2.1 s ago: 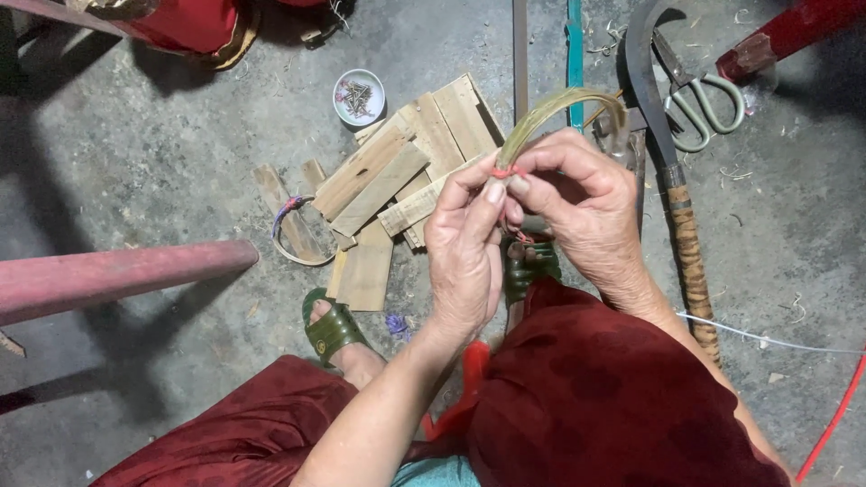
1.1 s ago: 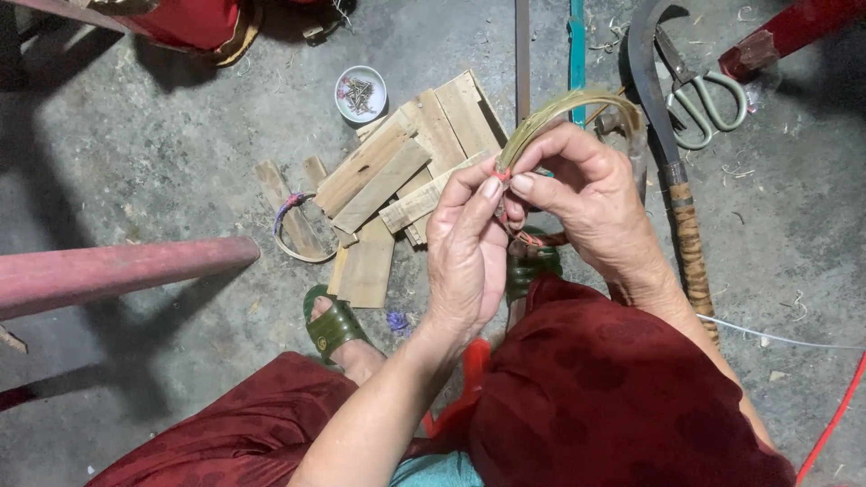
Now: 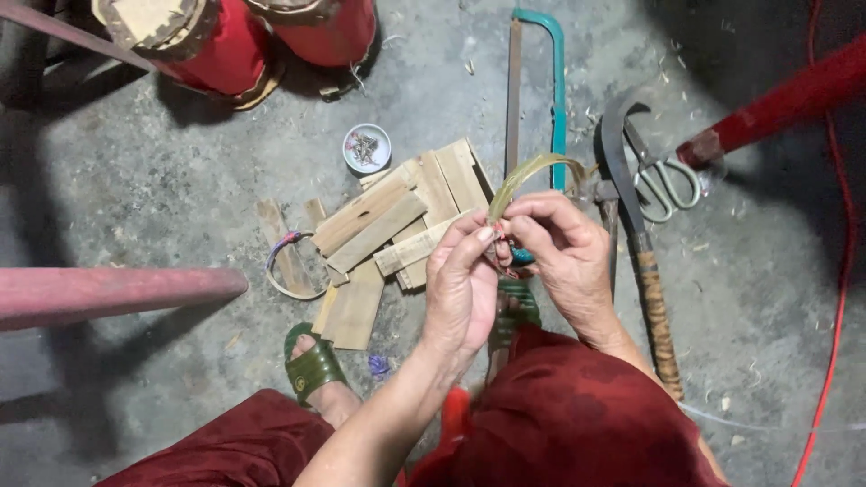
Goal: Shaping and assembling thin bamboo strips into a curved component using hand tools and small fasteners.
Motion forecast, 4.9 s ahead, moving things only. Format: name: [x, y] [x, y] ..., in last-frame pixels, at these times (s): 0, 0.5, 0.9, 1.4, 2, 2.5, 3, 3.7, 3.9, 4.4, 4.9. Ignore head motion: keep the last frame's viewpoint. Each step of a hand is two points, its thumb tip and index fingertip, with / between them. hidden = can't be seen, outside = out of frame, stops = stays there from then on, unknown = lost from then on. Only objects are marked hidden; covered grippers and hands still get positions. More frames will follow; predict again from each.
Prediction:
bamboo hoop with red binding: [539, 206] [544, 199] [545, 199] [500, 174] [452, 156] [535, 160] [512, 178] [471, 210] [452, 241] [429, 257] [477, 227]
narrow pale wooden slat: [422, 243] [422, 243] [422, 243] [422, 243] [422, 243] [422, 243] [442, 243] [451, 257] [460, 243] [443, 235] [441, 252]
left hand: [487, 230]/[490, 211] [482, 225]/[491, 199] [489, 228]/[494, 199] [515, 232]/[502, 198] [485, 219]/[492, 209] [456, 239]/[455, 218] [454, 258]/[441, 237] [464, 230]/[458, 215] [467, 236]/[470, 209] [452, 237]/[447, 207] [449, 242]/[452, 212]
right hand: [517, 217]/[514, 215] [497, 221]/[504, 210] [503, 222]/[513, 212] [523, 192]/[515, 198] [491, 193]/[499, 193] [550, 188]/[547, 190] [518, 210]/[519, 207] [488, 223]/[490, 217] [484, 211]/[484, 209] [497, 238]/[484, 224] [473, 250]/[477, 248]

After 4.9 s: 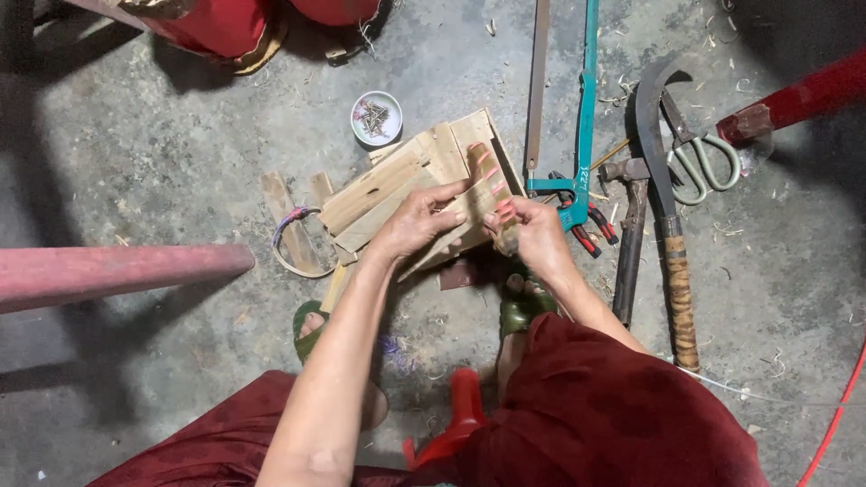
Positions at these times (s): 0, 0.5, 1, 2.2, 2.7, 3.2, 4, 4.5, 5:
bamboo hoop with red binding: [492, 196] [467, 200] [469, 199] [483, 188] [482, 187] [484, 182] [480, 187] [479, 187] [474, 192]
narrow pale wooden slat: [453, 227] [455, 208] [449, 212] [447, 218] [443, 222] [447, 217] [445, 221] [438, 225] [437, 229]
left hand: [461, 210]/[465, 178] [462, 213]/[468, 199] [459, 212]/[462, 197] [455, 212]/[460, 192] [446, 215]/[446, 192] [459, 209]/[460, 183] [460, 208]/[459, 186] [460, 209]/[464, 192] [450, 208]/[446, 193]
right hand: [487, 221]/[491, 219] [494, 214]/[490, 195] [489, 210]/[488, 192] [493, 221]/[495, 209] [494, 208]/[497, 203] [498, 204]/[499, 203] [494, 210]/[497, 196] [486, 203]/[493, 182] [491, 201]/[490, 185]

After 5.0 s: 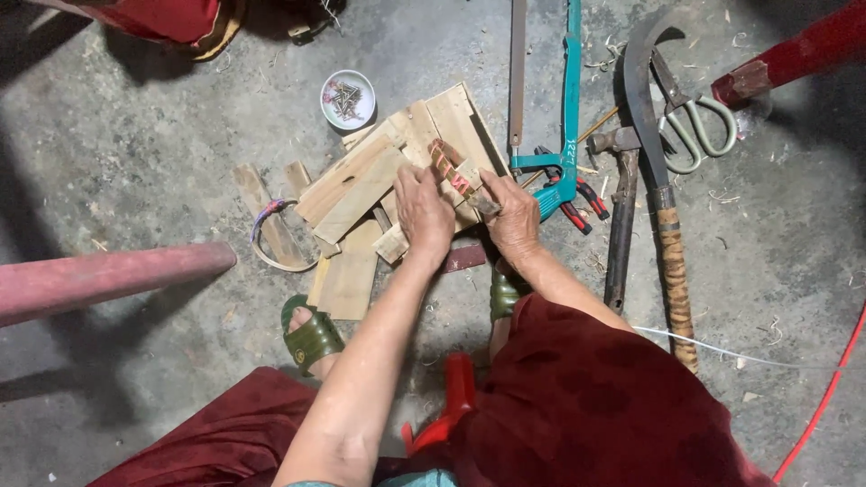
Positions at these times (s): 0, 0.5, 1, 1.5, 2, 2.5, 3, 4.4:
bamboo hoop with red binding: [463, 180] [470, 170] [475, 167] [477, 169] [482, 172] [477, 186] [481, 187] [486, 190]
left hand: [439, 197]/[434, 181] [466, 175]/[459, 176] [460, 176]/[462, 177] [457, 179]/[464, 178] [446, 177]/[451, 179] [353, 130]/[340, 112] [352, 124]/[349, 124] [347, 125]/[349, 116]
right hand: [480, 188]/[479, 172] [481, 194]/[479, 182] [485, 209]/[487, 199] [494, 179]/[486, 168] [486, 177]/[484, 170] [492, 186]/[482, 184] [490, 191]/[485, 184] [487, 193]/[489, 186]

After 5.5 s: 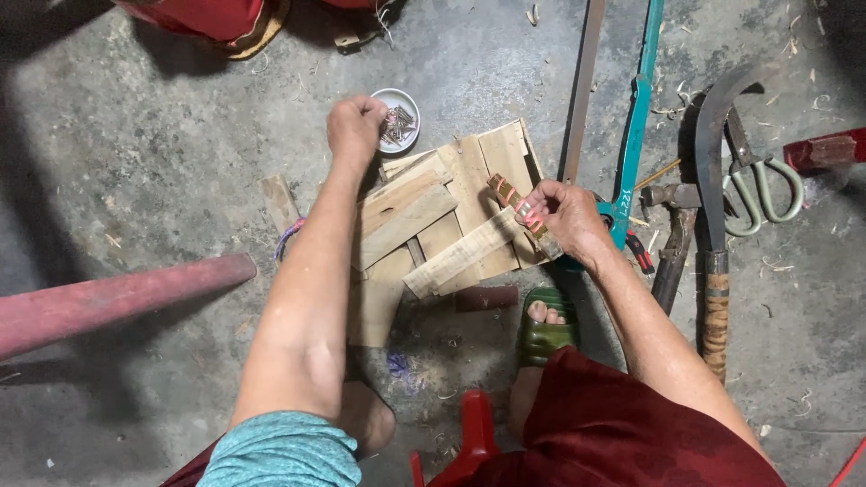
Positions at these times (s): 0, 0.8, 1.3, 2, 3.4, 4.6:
bamboo hoop with red binding: [522, 212] [522, 212] [522, 211] [522, 211] [520, 210] [519, 180]
left hand: [383, 111]/[386, 114] [394, 134]/[388, 118] [383, 123]/[379, 116] [395, 124]/[397, 120] [390, 104]/[380, 102] [502, 209]/[505, 208]
right hand: [522, 219]/[529, 210] [523, 218]/[527, 209] [528, 216]/[528, 210] [527, 215]/[525, 211] [529, 214]/[525, 208] [533, 195]/[529, 185]

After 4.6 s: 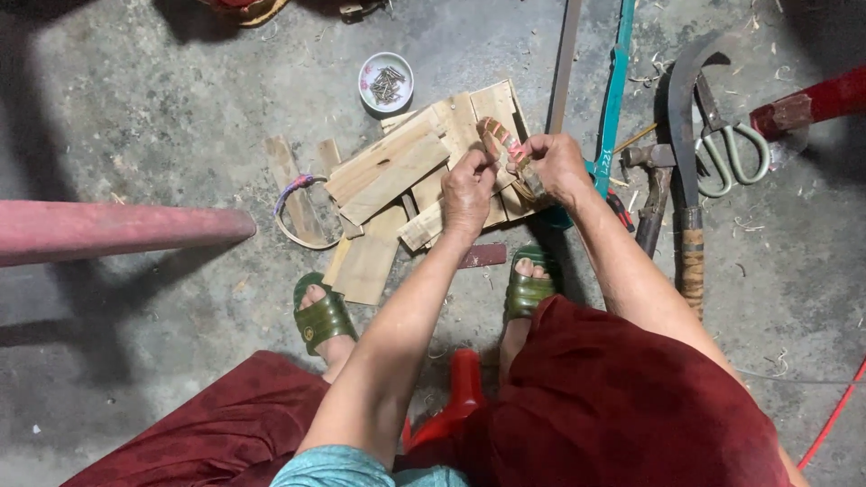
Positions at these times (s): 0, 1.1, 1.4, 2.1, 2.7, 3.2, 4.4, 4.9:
claw hammer: [654, 210] [654, 210] [654, 210] [654, 210] [654, 208] [658, 212] [584, 196] [585, 200]
sickle with wrapped handle: [690, 216] [690, 216] [690, 216] [690, 216] [690, 216] [672, 192] [665, 212] [665, 212]
right hand: [523, 168]/[519, 157] [520, 168]/[512, 158] [520, 167]/[513, 162] [517, 167]/[513, 157] [635, 218]/[666, 201] [648, 206]/[651, 212] [557, 204]/[572, 169] [561, 205]/[574, 172]

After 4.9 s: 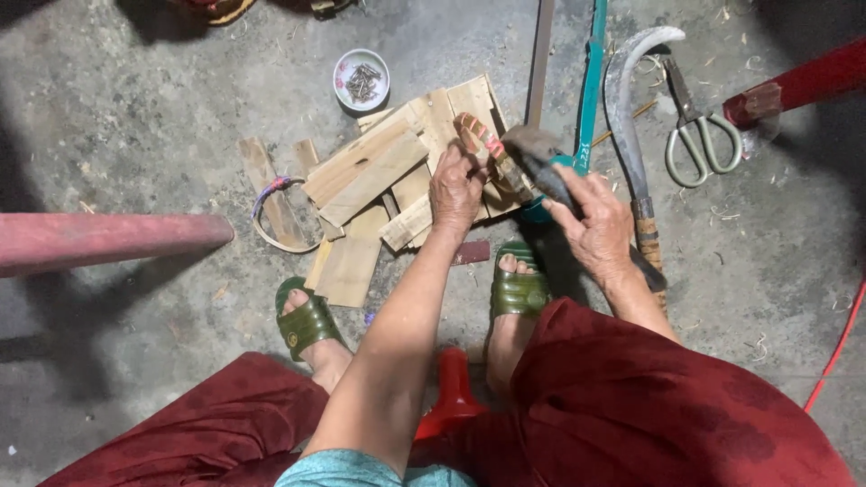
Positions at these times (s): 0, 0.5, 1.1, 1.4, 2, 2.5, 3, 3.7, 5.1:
claw hammer: [568, 196] [570, 196] [571, 196] [571, 190] [573, 196] [573, 198] [572, 197] [568, 200] [594, 208]
left hand: [488, 174]/[482, 171] [488, 174]/[485, 172] [488, 172]/[484, 169] [491, 172]/[486, 168] [475, 171]/[458, 147] [479, 168]/[468, 160] [476, 168]/[468, 161] [470, 169]/[470, 164] [474, 166]/[465, 140]
right hand: [545, 202]/[556, 168] [547, 203]/[561, 170] [544, 205]/[561, 170] [550, 200]/[565, 164] [550, 202]/[564, 170] [552, 201]/[561, 173] [552, 201]/[562, 171] [547, 202]/[557, 174] [584, 203]/[588, 197]

